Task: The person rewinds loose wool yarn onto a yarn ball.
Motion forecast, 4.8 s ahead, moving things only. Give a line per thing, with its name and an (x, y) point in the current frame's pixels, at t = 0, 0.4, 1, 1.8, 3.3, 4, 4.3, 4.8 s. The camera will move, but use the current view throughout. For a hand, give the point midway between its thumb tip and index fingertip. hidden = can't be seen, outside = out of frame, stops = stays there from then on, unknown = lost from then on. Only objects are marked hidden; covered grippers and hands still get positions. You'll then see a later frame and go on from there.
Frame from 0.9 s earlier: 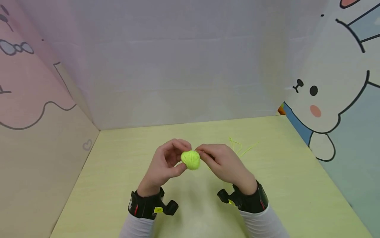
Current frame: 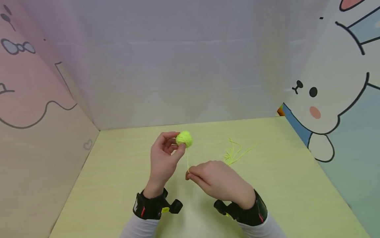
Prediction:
neon yellow yarn ball: (184, 139) (202, 151) (204, 163) (188, 143) (187, 145) (201, 164) (199, 162) (185, 143)
left hand: (182, 141) (199, 154) (197, 164) (185, 147) (183, 147) (196, 166) (195, 159) (183, 143)
right hand: (189, 179) (202, 161) (205, 150) (200, 171) (196, 173) (204, 156) (199, 154) (194, 165)

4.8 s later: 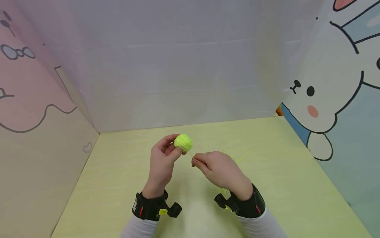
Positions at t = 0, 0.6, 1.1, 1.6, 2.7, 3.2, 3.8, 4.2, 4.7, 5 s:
neon yellow yarn ball: (183, 143) (196, 149) (196, 149) (203, 161) (186, 139) (201, 156) (206, 159) (196, 146) (191, 140) (200, 146)
left hand: (181, 143) (193, 149) (196, 148) (201, 160) (184, 139) (201, 153) (203, 156) (194, 143) (188, 136) (198, 143)
right hand: (192, 165) (199, 167) (202, 159) (202, 151) (194, 166) (201, 152) (203, 146) (199, 153) (196, 169) (203, 153)

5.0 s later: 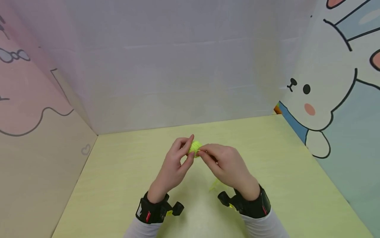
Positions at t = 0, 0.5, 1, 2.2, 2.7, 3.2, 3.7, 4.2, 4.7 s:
neon yellow yarn ball: (195, 149) (203, 159) (192, 147) (205, 161) (191, 148) (181, 143) (192, 155) (196, 165) (186, 154)
left hand: (193, 145) (199, 154) (189, 144) (201, 157) (185, 145) (178, 141) (190, 154) (193, 162) (182, 150)
right hand: (198, 156) (202, 145) (194, 169) (204, 147) (195, 161) (191, 167) (199, 157) (199, 152) (193, 162)

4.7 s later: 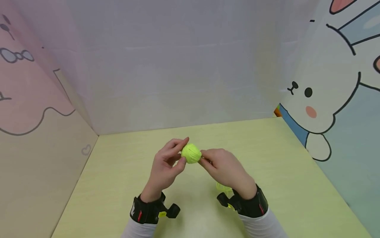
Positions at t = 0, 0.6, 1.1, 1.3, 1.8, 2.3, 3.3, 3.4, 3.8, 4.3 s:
neon yellow yarn ball: (191, 153) (184, 143) (198, 157) (200, 163) (200, 166) (188, 145) (200, 162) (201, 164) (196, 155) (184, 138)
left hand: (188, 149) (181, 141) (196, 155) (198, 160) (197, 159) (185, 140) (199, 156) (199, 157) (194, 150) (182, 137)
right hand: (197, 162) (197, 169) (204, 156) (204, 154) (202, 153) (191, 162) (207, 150) (206, 151) (200, 156) (195, 170)

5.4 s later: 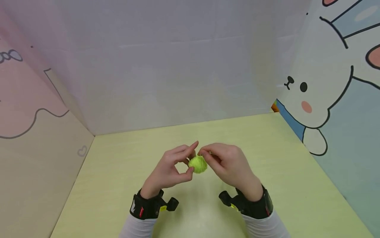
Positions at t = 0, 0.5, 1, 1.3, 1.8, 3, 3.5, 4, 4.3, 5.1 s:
neon yellow yarn ball: (198, 164) (190, 157) (180, 142) (190, 155) (193, 165) (194, 162) (190, 161) (180, 143) (184, 142) (196, 155)
left hand: (196, 157) (187, 153) (178, 142) (189, 153) (191, 160) (193, 159) (190, 157) (177, 142) (180, 142) (195, 154)
right hand: (200, 154) (193, 160) (188, 166) (197, 157) (195, 154) (197, 156) (194, 154) (183, 165) (186, 169) (198, 148)

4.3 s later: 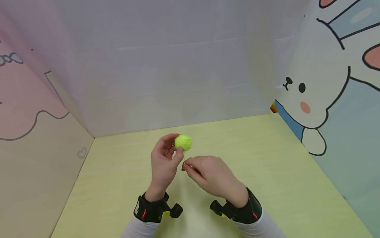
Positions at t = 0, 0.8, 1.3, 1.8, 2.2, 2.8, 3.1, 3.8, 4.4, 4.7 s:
neon yellow yarn ball: (183, 143) (195, 156) (198, 161) (177, 139) (180, 141) (188, 158) (174, 140) (188, 150) (185, 156) (170, 138)
left hand: (180, 143) (194, 154) (195, 155) (175, 139) (180, 141) (185, 155) (173, 140) (188, 151) (183, 154) (170, 139)
right hand: (185, 169) (197, 149) (199, 147) (185, 163) (188, 166) (192, 152) (184, 163) (195, 156) (192, 155) (181, 169)

